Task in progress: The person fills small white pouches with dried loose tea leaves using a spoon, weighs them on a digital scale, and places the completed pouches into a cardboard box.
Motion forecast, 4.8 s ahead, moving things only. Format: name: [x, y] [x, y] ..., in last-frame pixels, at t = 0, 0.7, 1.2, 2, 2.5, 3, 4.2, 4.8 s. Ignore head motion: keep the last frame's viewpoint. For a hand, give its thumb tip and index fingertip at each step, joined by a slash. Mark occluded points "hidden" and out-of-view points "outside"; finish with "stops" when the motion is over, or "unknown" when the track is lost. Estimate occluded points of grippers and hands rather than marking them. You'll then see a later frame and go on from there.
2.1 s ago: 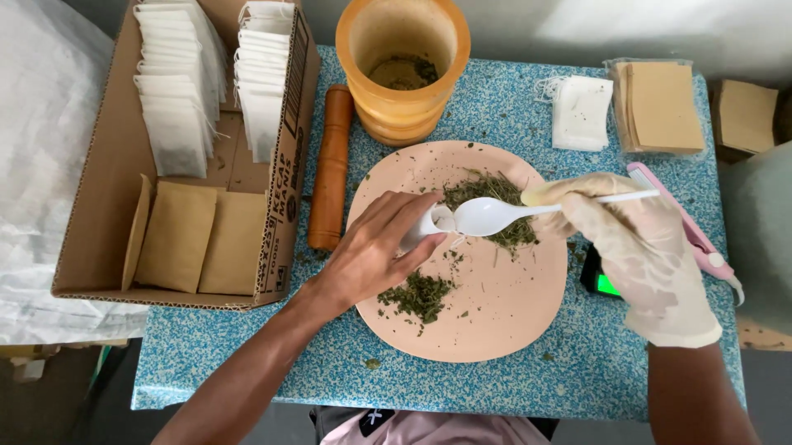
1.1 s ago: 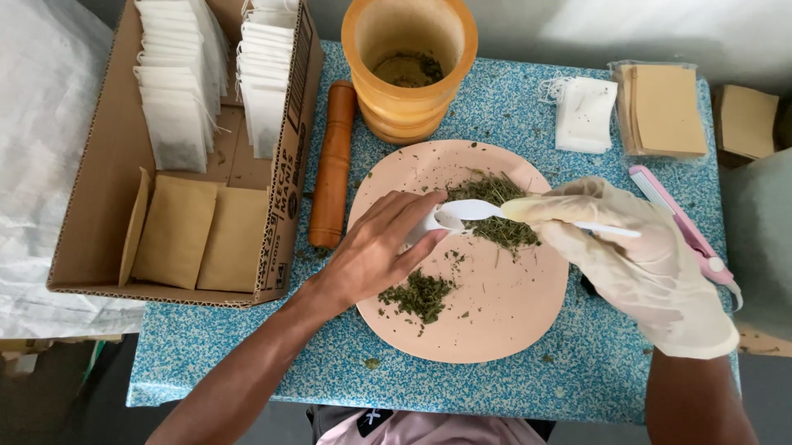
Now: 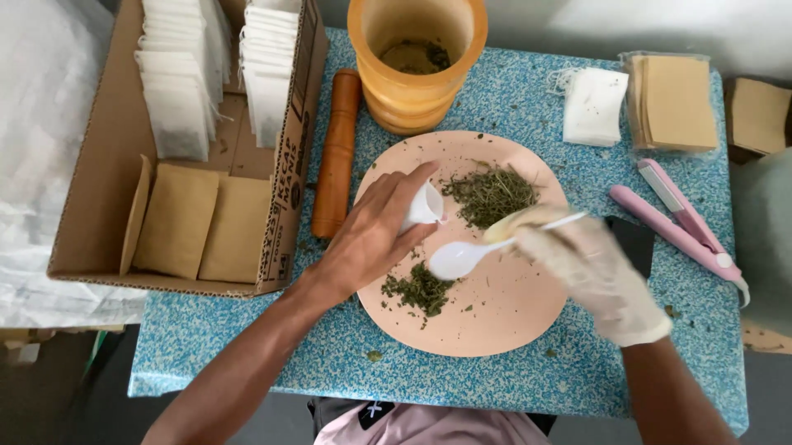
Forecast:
white plastic spoon: [485, 248] [481, 224] [476, 258] [512, 248] [525, 214] [515, 233] [496, 220] [495, 226]
small white tea pouch: [422, 206] [419, 209] [420, 207] [424, 214] [428, 224] [424, 219] [429, 231] [430, 222]
left hand: [436, 227]/[436, 166] [440, 226]/[440, 177] [437, 229]/[432, 182] [442, 239]/[437, 187] [448, 253]/[440, 200] [444, 241]/[432, 197] [451, 257]/[447, 204] [451, 248]/[444, 188]
right hand: [518, 232]/[496, 232] [528, 233]/[503, 222] [502, 248]/[485, 241] [549, 221]/[527, 223] [583, 195]/[571, 193] [562, 220]/[544, 213] [536, 216]/[517, 201] [535, 243]/[527, 232]

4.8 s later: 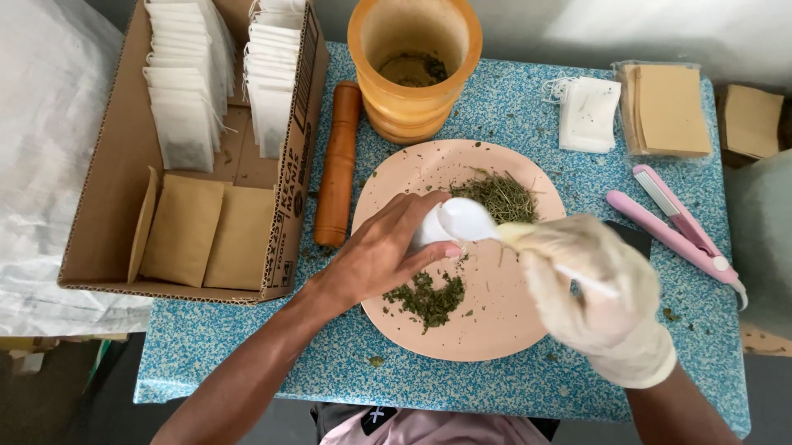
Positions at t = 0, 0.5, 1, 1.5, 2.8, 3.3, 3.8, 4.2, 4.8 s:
white plastic spoon: [495, 232] [515, 239] [476, 231] [464, 226] [454, 267] [488, 272] [509, 263] [497, 253] [497, 259]
small white tea pouch: [432, 229] [422, 214] [421, 210] [414, 203] [417, 207] [418, 208] [419, 210] [425, 216] [429, 222]
left hand: [452, 254]/[445, 195] [440, 233]/[438, 186] [439, 227]/[436, 183] [432, 216]/[426, 172] [436, 219]/[431, 177] [434, 220]/[432, 184] [434, 223]/[433, 185] [442, 231]/[439, 188] [450, 242]/[444, 195]
right hand: [534, 248]/[526, 238] [547, 255]/[527, 240] [514, 250]/[490, 236] [493, 241]/[475, 220] [482, 255]/[466, 247] [515, 262]/[494, 263] [540, 250]/[519, 248] [510, 272]/[510, 244] [520, 312]/[522, 273]

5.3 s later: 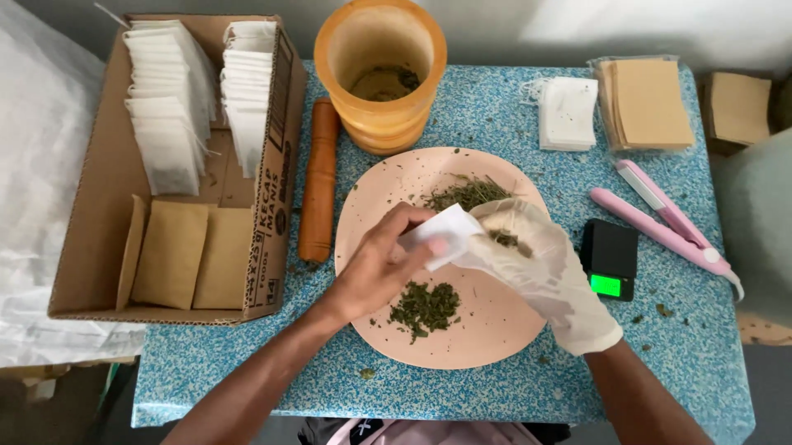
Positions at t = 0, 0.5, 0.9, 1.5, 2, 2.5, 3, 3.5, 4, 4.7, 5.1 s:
white plastic spoon: [474, 262] [466, 259] [458, 257] [458, 257] hidden hidden hidden hidden hidden hidden hidden
small white tea pouch: [442, 236] [462, 232] [455, 228] [466, 235] [466, 241] [469, 244] [469, 246] [464, 239] [455, 233] [441, 246] [441, 246]
left hand: [445, 258]/[441, 223] [436, 251]/[438, 248] [433, 245]/[434, 245] [435, 247]/[436, 249] [437, 255]/[439, 260] [438, 257]/[438, 261] [435, 255]/[436, 260] [430, 251]/[434, 254] [433, 249]/[437, 248] [435, 249]/[428, 253] [436, 251]/[424, 253]
right hand: [468, 243]/[474, 224] [457, 240]/[475, 203] [447, 239]/[460, 208] [454, 252]/[459, 233] [447, 265]/[456, 242] [425, 268]/[445, 261] [434, 264]/[454, 256] [436, 262]/[456, 252] [433, 255]/[452, 244] [435, 254]/[454, 241] [443, 254]/[461, 239]

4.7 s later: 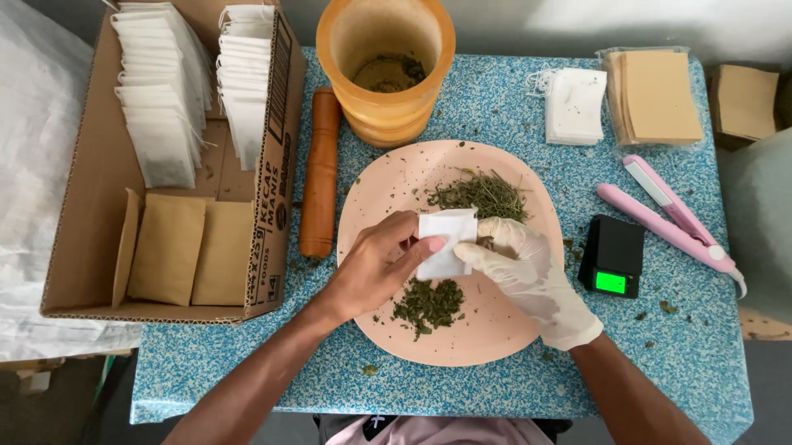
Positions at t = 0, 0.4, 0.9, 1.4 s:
left hand: [439, 245]/[432, 249] [440, 247]/[428, 249] [449, 252]/[437, 252] [442, 251]/[446, 236]
right hand: [438, 250]/[458, 236] [447, 250]/[465, 234] [451, 240]/[465, 232] [456, 255]/[450, 237]

